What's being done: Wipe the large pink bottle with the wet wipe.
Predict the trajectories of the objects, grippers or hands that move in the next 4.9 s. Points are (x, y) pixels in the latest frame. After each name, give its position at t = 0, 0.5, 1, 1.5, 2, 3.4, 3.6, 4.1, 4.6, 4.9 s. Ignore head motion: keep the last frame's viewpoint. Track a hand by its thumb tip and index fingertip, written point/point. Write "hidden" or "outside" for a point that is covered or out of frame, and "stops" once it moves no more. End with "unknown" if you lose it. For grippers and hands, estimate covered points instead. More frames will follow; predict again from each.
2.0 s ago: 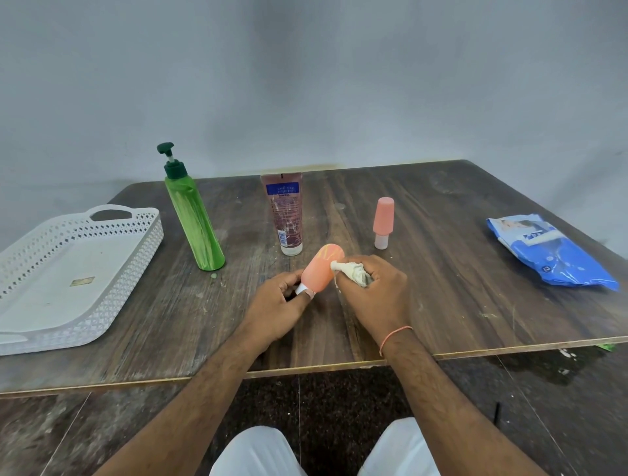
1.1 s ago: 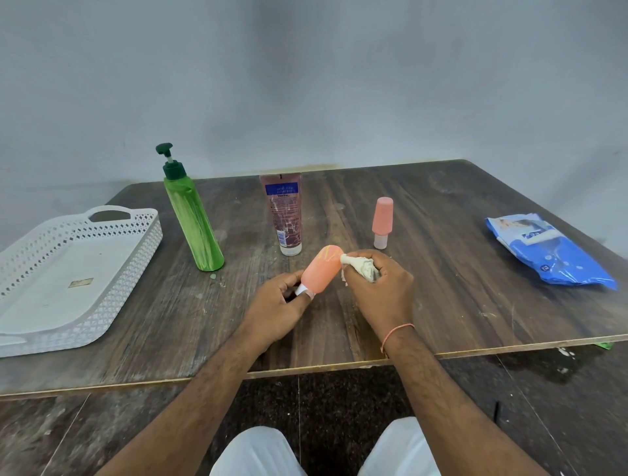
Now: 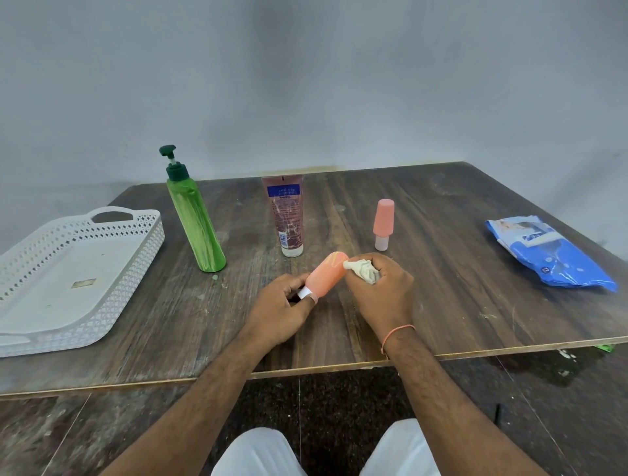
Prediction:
crumpled white wet wipe: (362, 270) (356, 271) (361, 271) (358, 270) (353, 273) (362, 264) (345, 274) (330, 291) (358, 265) (365, 263)
right hand: (348, 267)/(352, 261) (344, 270)/(346, 263) (348, 268)/(352, 265) (350, 271)/(348, 259) (345, 275)/(343, 260) (352, 264)/(352, 249) (342, 277)/(333, 260) (317, 291)/(312, 279) (348, 265)/(348, 251) (351, 258)/(355, 249)

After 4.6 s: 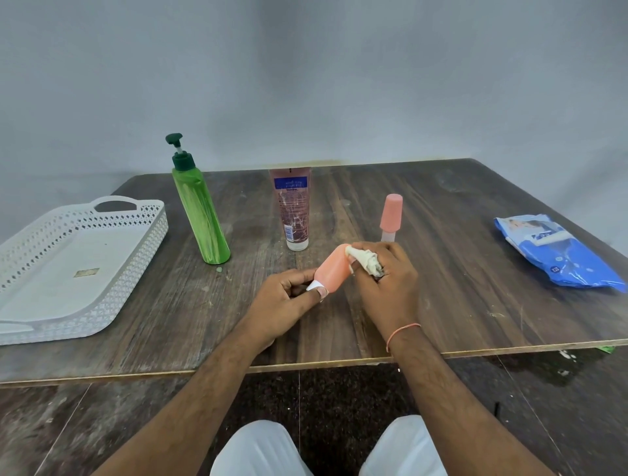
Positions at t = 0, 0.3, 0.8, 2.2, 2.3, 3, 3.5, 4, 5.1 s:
large pink bottle: (333, 270) (332, 267) (326, 259) (315, 248) (311, 246) (322, 250) (322, 252) stops
crumpled white wet wipe: (366, 260) (374, 258) (353, 271) (341, 277) (344, 276) (351, 275) stops
left hand: (321, 292)/(324, 272) (319, 291)/(320, 268) (316, 286)/(314, 262) (307, 267)/(316, 262) (299, 265)/(318, 267) (318, 279)/(320, 261) (319, 283)/(318, 264) (316, 283)/(317, 267) (322, 286)/(317, 272)
right hand: (356, 260)/(356, 246) (359, 252)/(363, 244) (342, 266)/(349, 264) (325, 283)/(330, 270) (326, 280)/(333, 268) (336, 278)/(339, 270) (338, 277)/(339, 266) (338, 273)/(340, 264) (335, 278)/(338, 268)

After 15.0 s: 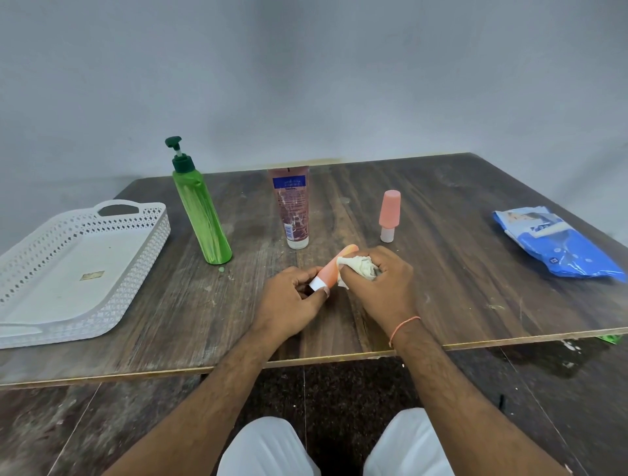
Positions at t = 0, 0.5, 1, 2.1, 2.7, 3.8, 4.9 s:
crumpled white wet wipe: (357, 267) (361, 266) (362, 263) (368, 263) (370, 261) stops
right hand: (346, 269)/(352, 265) (350, 264)/(360, 267) (351, 260)/(360, 260) (357, 258)/(363, 259) (359, 257)/(364, 253) (362, 255)/(365, 253) (361, 255)/(362, 245)

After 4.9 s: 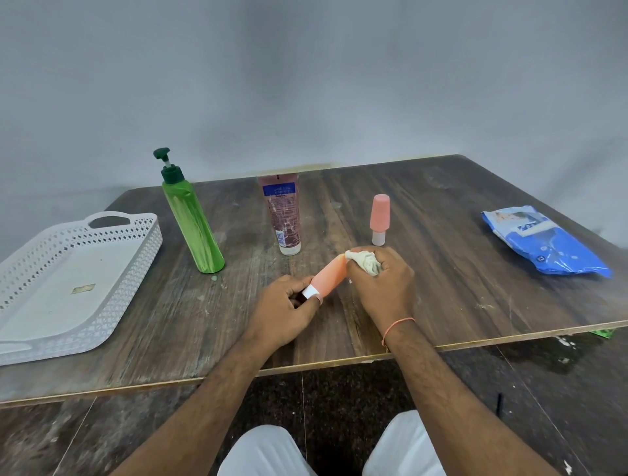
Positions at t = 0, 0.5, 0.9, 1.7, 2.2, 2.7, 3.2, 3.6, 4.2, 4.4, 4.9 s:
large pink bottle: (328, 277) (321, 279) (322, 270) (325, 267) (318, 256) (311, 252) (307, 251) (302, 252) (305, 255) (307, 252) (311, 249)
crumpled white wet wipe: (364, 261) (340, 276) (329, 288) (366, 254) (350, 266) (339, 275) (333, 283) stops
left hand: (317, 296)/(317, 272) (318, 294)/(319, 278) (315, 294)/(320, 273) (311, 290)/(309, 268) (308, 285)/(310, 269) (306, 281)/(311, 267) (300, 275)/(303, 252) (314, 280)/(316, 267) (315, 275)/(315, 274) (318, 276)/(296, 252) (311, 279)/(309, 269)
right hand: (352, 259)/(353, 250) (329, 275)/(327, 262) (326, 286)/(315, 271) (355, 251)/(357, 237) (338, 264)/(342, 259) (327, 276)/(331, 267) (321, 286)/(321, 272) (322, 286)/(316, 274) (321, 287)/(317, 276) (321, 287)/(316, 275) (327, 285)/(322, 273)

